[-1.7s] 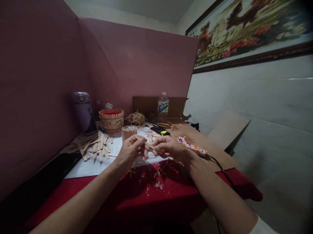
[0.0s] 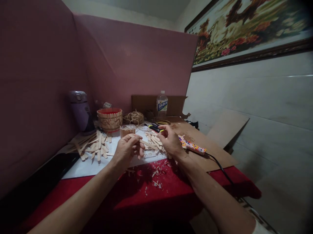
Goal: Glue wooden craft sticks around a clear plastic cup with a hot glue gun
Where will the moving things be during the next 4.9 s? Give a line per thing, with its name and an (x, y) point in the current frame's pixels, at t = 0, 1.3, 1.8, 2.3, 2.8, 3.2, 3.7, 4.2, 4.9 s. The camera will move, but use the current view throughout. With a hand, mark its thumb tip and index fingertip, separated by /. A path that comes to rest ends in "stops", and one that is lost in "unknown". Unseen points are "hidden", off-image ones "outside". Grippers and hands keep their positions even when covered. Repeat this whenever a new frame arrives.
clear plastic cup with craft sticks glued on: (128, 131) (128, 131) (128, 131) (128, 131) (128, 131) (128, 131) (124, 140) (130, 138) (133, 138)
floral-patterned hot glue gun: (189, 146) (189, 146) (189, 146) (189, 146) (189, 146) (189, 146) (182, 145) (176, 141) hidden
wooden craft stick: (146, 144) (156, 135) (158, 135) (160, 136) (163, 139) hidden hidden hidden hidden
left hand: (143, 136)/(141, 138) (148, 141)/(144, 145) (149, 146)/(147, 149) (152, 149)/(148, 152) (142, 139)/(142, 142) (125, 126)/(117, 122) (136, 143)/(129, 130) (131, 132)/(138, 131) (135, 132)/(146, 133)
right hand: (156, 132)/(156, 133) (158, 128)/(161, 136) (159, 128)/(163, 136) (161, 127)/(163, 133) (161, 132)/(161, 136) (175, 131)/(171, 130) (186, 147)/(182, 140) (195, 151)/(194, 153) (158, 164)/(156, 164)

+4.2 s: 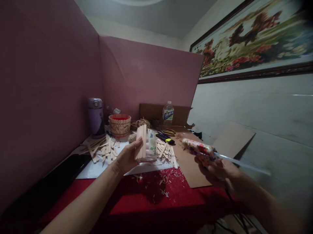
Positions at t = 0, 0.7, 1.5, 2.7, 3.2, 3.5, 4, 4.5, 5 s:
clear plastic cup with craft sticks glued on: (146, 144) (148, 145) (148, 146) (149, 147) (150, 147) (150, 148) (151, 149) stops
floral-patterned hot glue gun: (200, 151) (173, 154) (166, 157) (165, 158) (168, 158) (167, 156) (170, 154) (172, 153) (174, 152)
left hand: (143, 139)/(148, 138) (146, 139)/(156, 141) (148, 140)/(155, 141) (149, 141)/(158, 144) (149, 141)/(159, 146) (150, 141)/(158, 145) (151, 142)/(161, 147) (152, 143)/(161, 147) (152, 143)/(161, 149)
right hand: (203, 162)/(201, 164) (171, 171)/(167, 170) (168, 174)/(172, 179) (166, 174)/(168, 179) (169, 173)/(171, 177) (167, 171)/(169, 175) (169, 167)/(174, 174) (169, 169)/(177, 176) (169, 167)/(173, 171)

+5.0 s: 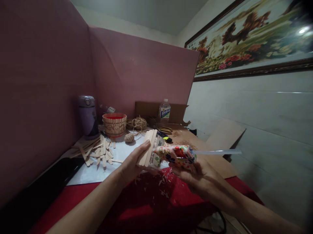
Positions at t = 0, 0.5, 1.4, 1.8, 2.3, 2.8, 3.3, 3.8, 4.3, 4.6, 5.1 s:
floral-patterned hot glue gun: (178, 155) (178, 154) (180, 150) (182, 149) (182, 147) (182, 149) (182, 146) (183, 145) (184, 143) stops
left hand: (150, 143)/(160, 149) (150, 143)/(160, 149) (150, 144)/(161, 152) stops
right hand: (170, 169)/(173, 172) (171, 168)/(182, 177) (174, 164)/(186, 173) (175, 162)/(189, 171) (175, 159)/(190, 172) (174, 161)/(189, 172) (176, 157)/(191, 171) (177, 155)/(192, 169) (177, 153)/(193, 168) stops

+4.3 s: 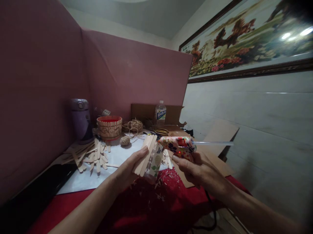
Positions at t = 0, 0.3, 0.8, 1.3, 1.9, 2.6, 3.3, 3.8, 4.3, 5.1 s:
clear plastic cup with craft sticks glued on: (149, 157) (149, 157) (150, 158) (151, 158) (150, 158) (150, 158) (150, 158) (149, 158) (150, 158) (140, 147)
floral-patterned hot glue gun: (179, 145) (179, 144) (180, 144) (181, 143) (180, 144) (179, 144) (180, 143) (180, 145) hidden (188, 155)
left hand: (148, 148)/(159, 157) (148, 148)/(158, 155) (148, 148)/(159, 155) (148, 148)/(158, 156) (147, 147)/(158, 155) (147, 147)/(160, 155) (147, 147)/(159, 156) (147, 147)/(159, 154) (147, 148)/(159, 154) (138, 139)/(146, 138)
right hand: (172, 156)/(187, 170) (172, 156)/(188, 170) (173, 155)/(187, 169) (175, 154)/(188, 169) (174, 154)/(189, 169) (173, 154)/(188, 171) (173, 154)/(189, 169) (174, 155)/(190, 172) (175, 150)/(188, 167) (190, 157)/(187, 156)

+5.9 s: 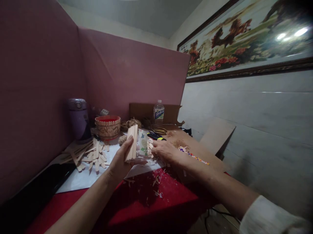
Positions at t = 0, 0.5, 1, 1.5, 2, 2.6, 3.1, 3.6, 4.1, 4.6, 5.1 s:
clear plastic cup with craft sticks glued on: (137, 144) (137, 144) (135, 143) (135, 143) (138, 145) (142, 148) (141, 150) (143, 152) stops
wooden craft stick: hidden (151, 142) (154, 145) (158, 144) (153, 138) (146, 134) (153, 144) (148, 151) (148, 152) stops
left hand: (136, 139)/(142, 136) (134, 137)/(142, 136) (132, 136)/(140, 135) (130, 136)/(138, 135) (135, 137)/(143, 138) (137, 141)/(145, 142) (139, 142)/(148, 145) (142, 144)/(151, 146) (143, 144)/(151, 147) stops
right hand: (154, 151)/(154, 153) (157, 144)/(155, 147) (163, 147)/(158, 147) (168, 141)/(167, 142) (169, 132)/(165, 134) (154, 121)/(150, 121) (158, 128)/(160, 131) (151, 132)/(152, 135) (151, 133)/(152, 135) (149, 134)/(150, 136) (149, 134)/(150, 137)

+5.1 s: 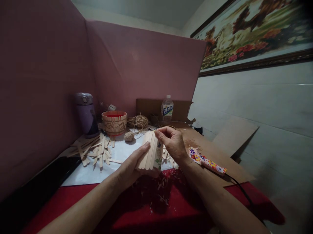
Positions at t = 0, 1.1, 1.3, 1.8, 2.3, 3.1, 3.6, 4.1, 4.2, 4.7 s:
clear plastic cup with craft sticks glued on: (150, 151) (140, 147) (139, 146) (135, 144) (133, 144) (131, 143) (131, 142) (132, 143) (133, 143) (135, 143)
wooden craft stick: (154, 153) (144, 148) (143, 146) (138, 143) (137, 143) (135, 142) (135, 141) (133, 141) (134, 141) (135, 139)
left hand: (149, 143)/(158, 148) (148, 140)/(149, 137) (145, 140)/(149, 137) (140, 136)/(145, 140) (138, 135)/(141, 138) (137, 135)/(137, 135) unknown
right hand: (155, 131)/(156, 134) (148, 145)/(147, 137) (148, 145)/(146, 136) (145, 153)/(138, 146) (145, 155)/(138, 149) (144, 152)/(137, 148) (144, 154)/(135, 148) (145, 159)/(137, 154) (144, 159)/(137, 155) (146, 157)/(141, 149)

